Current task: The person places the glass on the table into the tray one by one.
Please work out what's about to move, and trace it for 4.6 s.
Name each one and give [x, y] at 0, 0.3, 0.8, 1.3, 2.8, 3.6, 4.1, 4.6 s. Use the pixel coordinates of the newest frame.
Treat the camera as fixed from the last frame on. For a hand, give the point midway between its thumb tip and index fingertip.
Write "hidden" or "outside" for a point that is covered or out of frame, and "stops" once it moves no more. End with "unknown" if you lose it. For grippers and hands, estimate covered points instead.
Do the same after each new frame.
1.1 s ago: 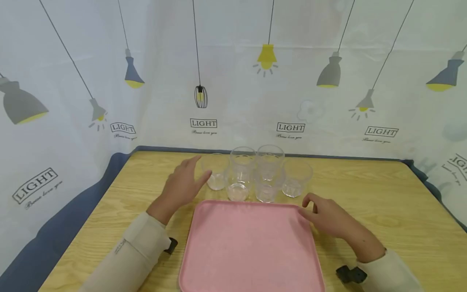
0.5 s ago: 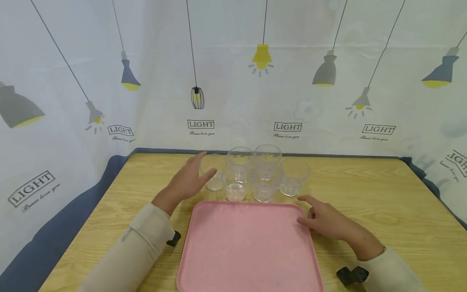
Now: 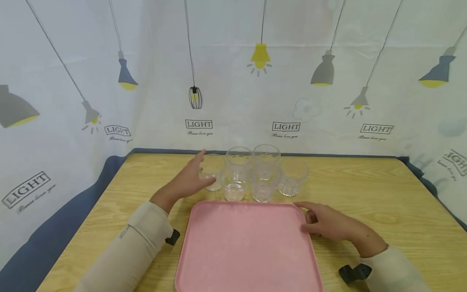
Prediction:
clear drinking glass: [212, 173] [212, 173] [211, 172] [199, 174] [200, 192] [202, 197] stops
left hand: [213, 162] [214, 163] [211, 164] [202, 169] [204, 185] [206, 189] stops

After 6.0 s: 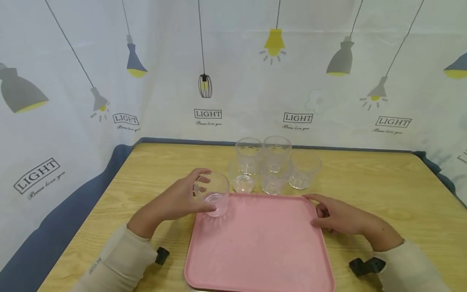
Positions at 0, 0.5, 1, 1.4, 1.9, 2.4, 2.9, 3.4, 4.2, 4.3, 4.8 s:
clear drinking glass: [212, 193] [214, 195] [214, 195] [219, 202] stops
left hand: [216, 187] [218, 188] [218, 187] [227, 174] [240, 167] [242, 167] [244, 166] stops

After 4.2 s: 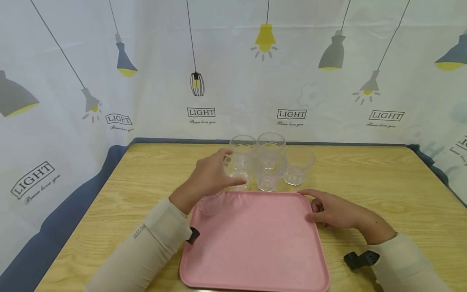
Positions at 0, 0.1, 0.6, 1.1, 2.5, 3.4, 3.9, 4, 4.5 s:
clear drinking glass: [238, 171] [238, 171] [237, 171] [242, 175] [223, 220] [204, 231] stops
left hand: [240, 165] [240, 165] [240, 164] [243, 172] [223, 215] [205, 222] stops

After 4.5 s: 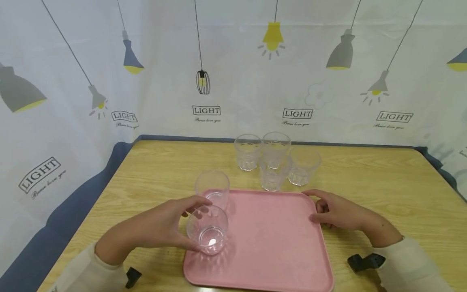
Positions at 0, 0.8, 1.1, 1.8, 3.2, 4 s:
left hand: [210, 220] [211, 222] [210, 221] [210, 221] [232, 154] [249, 142]

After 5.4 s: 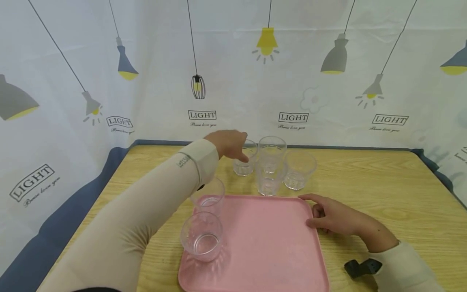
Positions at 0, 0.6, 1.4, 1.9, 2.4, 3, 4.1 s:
clear drinking glass: [245, 158] [245, 158] [244, 159] [240, 156] [242, 171] [248, 185] [248, 199]
left hand: [248, 148] [249, 149] [249, 150] [243, 149] [243, 162] [249, 177] [251, 190]

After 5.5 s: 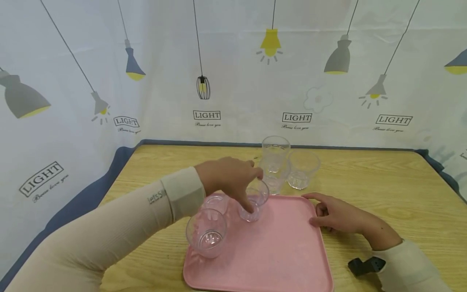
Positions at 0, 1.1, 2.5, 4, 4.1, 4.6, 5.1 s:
clear drinking glass: [275, 176] [275, 176] [276, 176] [284, 177] [285, 180] [291, 194] [291, 214]
left hand: [256, 192] [278, 168] [279, 168] [287, 169] [287, 172] [292, 186] [293, 205]

